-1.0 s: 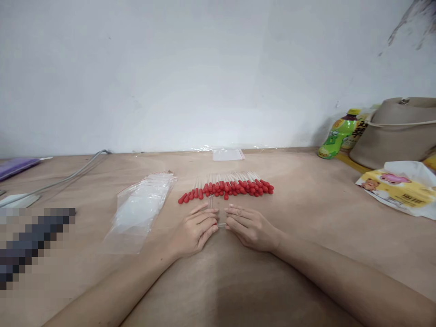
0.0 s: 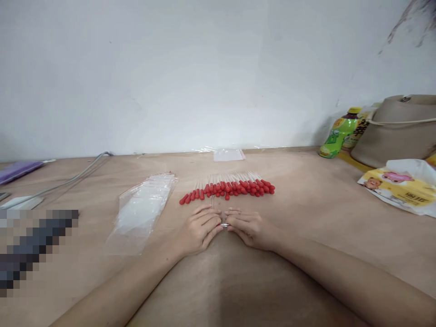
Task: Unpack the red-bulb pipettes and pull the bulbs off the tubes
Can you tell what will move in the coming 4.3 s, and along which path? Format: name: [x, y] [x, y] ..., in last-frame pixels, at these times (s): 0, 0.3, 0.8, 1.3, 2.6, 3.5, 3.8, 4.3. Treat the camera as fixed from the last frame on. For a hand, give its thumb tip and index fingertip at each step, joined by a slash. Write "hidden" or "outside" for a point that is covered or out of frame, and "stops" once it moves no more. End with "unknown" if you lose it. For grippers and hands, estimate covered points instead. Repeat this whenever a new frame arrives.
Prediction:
red rubber bulb: [217, 225] [217, 225] [217, 227] hidden [175, 188] hidden hidden hidden
clear glass pipette tube: [226, 225] [226, 228] [226, 227] [226, 227] [225, 205] [214, 213] stops
left hand: [221, 227]/[224, 224] [219, 229]/[224, 229] [219, 230]/[221, 228] [220, 229]/[224, 226] [178, 190]/[179, 187] [193, 199]/[194, 196] [191, 195]/[193, 195] [190, 199]/[192, 194]
right hand: [231, 229]/[225, 227] [231, 231]/[225, 230] [233, 231]/[225, 227] [232, 230]/[224, 230] [233, 209]/[227, 207] [207, 230]/[206, 213] [207, 233]/[206, 221] [224, 213]/[223, 192]

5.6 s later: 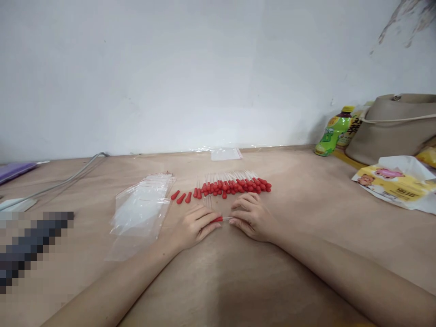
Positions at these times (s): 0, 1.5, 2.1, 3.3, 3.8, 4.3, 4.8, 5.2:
red rubber bulb: [219, 219] [219, 221] [216, 223] [175, 194] stops
clear glass pipette tube: [228, 219] [227, 221] [227, 223] [223, 202] [212, 209] stops
clear glass pipette tube: hidden hidden hidden hidden hidden hidden [199, 181] [211, 192]
left hand: [218, 225]/[223, 216] [219, 223]/[221, 224] [217, 226]/[219, 224] [157, 199]/[153, 197] [147, 185]/[138, 187] [195, 199]/[198, 193] [193, 194]/[196, 194] [194, 204]/[197, 198]
right hand: [231, 220]/[231, 218] [231, 223]/[226, 220] [238, 226]/[227, 223] [233, 211]/[227, 211] [213, 217]/[218, 216] [209, 227]/[207, 215] [209, 232]/[204, 217] [228, 213]/[224, 196]

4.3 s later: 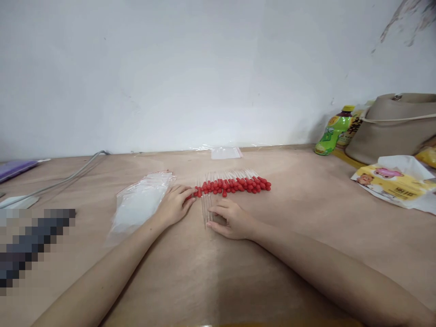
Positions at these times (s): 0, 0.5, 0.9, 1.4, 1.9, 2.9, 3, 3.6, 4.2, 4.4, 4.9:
red rubber bulb: [196, 192] [194, 190] [193, 197] [218, 216] [224, 221] hidden hidden [205, 211] [173, 187] hidden hidden
clear glass pipette tube: hidden [199, 180] [210, 191] [230, 215] [228, 220] [228, 224] [229, 225] [239, 208] [220, 201] [218, 202] [211, 209]
left hand: [194, 198]/[197, 192] [193, 193]/[196, 193] [194, 202]/[197, 196] [215, 222]/[221, 209] [222, 224]/[228, 220] [219, 227]/[224, 227] [219, 227]/[224, 227] [203, 212]/[208, 209] [175, 186]/[179, 181] [177, 187]/[181, 184] [193, 194]/[194, 189]
right hand: [209, 226]/[207, 214] [209, 230]/[204, 216] [228, 212]/[224, 195] [231, 216]/[230, 214] [229, 223]/[224, 221] [235, 227]/[228, 223] [236, 227]/[228, 224] [249, 213]/[240, 208] [227, 207]/[222, 207] [222, 207]/[218, 206] [206, 222]/[213, 210]

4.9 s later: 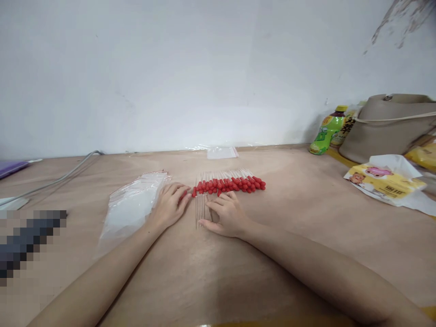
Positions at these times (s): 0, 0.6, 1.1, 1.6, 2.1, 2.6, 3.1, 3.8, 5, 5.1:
red rubber bulb: [194, 192] [194, 190] [195, 193] [213, 215] [216, 219] hidden hidden [213, 228] hidden hidden
clear glass pipette tube: hidden [197, 180] [211, 185] [225, 213] [220, 219] [220, 222] [221, 224] [221, 226] [210, 207] [209, 209]
left hand: [188, 194]/[190, 190] [194, 196]/[194, 194] [190, 201]/[192, 193] [208, 221]/[213, 211] [219, 223]/[222, 217] [219, 224]/[223, 222] [216, 226]/[220, 227] [211, 227]/[216, 228] [185, 194]/[183, 191] [187, 195]/[187, 192]
right hand: [201, 222]/[208, 210] [203, 222]/[207, 211] [228, 215]/[231, 186] [230, 216]/[226, 213] [224, 224]/[219, 217] [226, 225]/[222, 226] [228, 227]/[224, 225] [235, 227]/[229, 223] [211, 217]/[212, 212] [208, 225]/[210, 212]

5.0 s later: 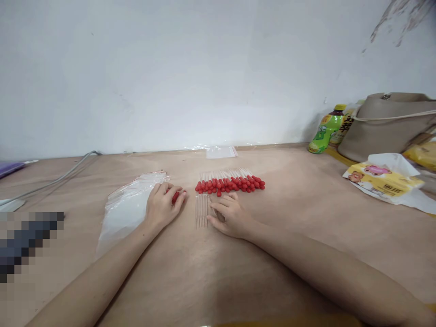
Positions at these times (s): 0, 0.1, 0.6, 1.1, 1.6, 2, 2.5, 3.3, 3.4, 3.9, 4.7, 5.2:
red rubber bulb: hidden [199, 187] [198, 187] [194, 189] [210, 214] [213, 217] [208, 215] [199, 213] [198, 213] [158, 185] [160, 191] [161, 195]
clear glass pipette tube: hidden hidden hidden [208, 179] [222, 213] [220, 216] [219, 219] [220, 222] [230, 209] [220, 203] [209, 211] [209, 213]
left hand: [184, 194]/[182, 191] [186, 196]/[185, 192] [207, 187]/[202, 184] [192, 193]/[191, 193] [203, 219]/[205, 217] [215, 220]/[218, 215] [216, 222]/[220, 219] [206, 224]/[211, 223] [199, 216]/[203, 215] [168, 185]/[164, 178] [191, 192]/[188, 194] [199, 183]/[195, 186]
right hand: [210, 217]/[211, 212] [207, 225]/[209, 212] [217, 226]/[217, 213] [231, 209]/[230, 187] [226, 217]/[223, 212] [224, 220]/[220, 214] [224, 223]/[218, 222] [234, 222]/[227, 221] [237, 214]/[231, 211] [220, 205]/[213, 201] [206, 233]/[206, 207] [209, 237]/[206, 205]

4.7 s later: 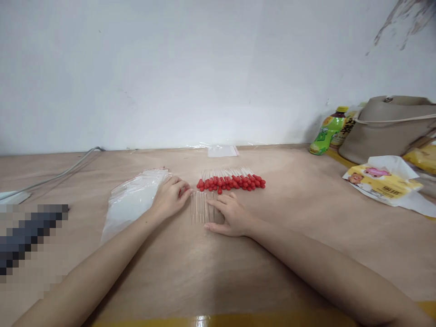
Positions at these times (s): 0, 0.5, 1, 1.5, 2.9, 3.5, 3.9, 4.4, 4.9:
red rubber bulb: [200, 185] [200, 182] [203, 203] [210, 213] [212, 221] [164, 176] [160, 185] stops
clear glass pipette tube: hidden [205, 174] [219, 197] [223, 213] [222, 220] [219, 204] [212, 202] [208, 207] [209, 209]
left hand: [193, 189]/[190, 191] [201, 180]/[196, 183] [199, 207]/[199, 204] [212, 220]/[217, 204] [211, 220]/[216, 219] [167, 179]/[167, 173] [166, 183]/[163, 183] [185, 188]/[183, 187] [201, 180]/[196, 185]
right hand: [207, 229]/[207, 204] [209, 232]/[208, 201] [227, 214]/[228, 188] [226, 216]/[225, 213] [231, 222]/[225, 220] [228, 210]/[222, 207] [213, 205]/[212, 206] [204, 220]/[208, 204] [211, 218]/[211, 202]

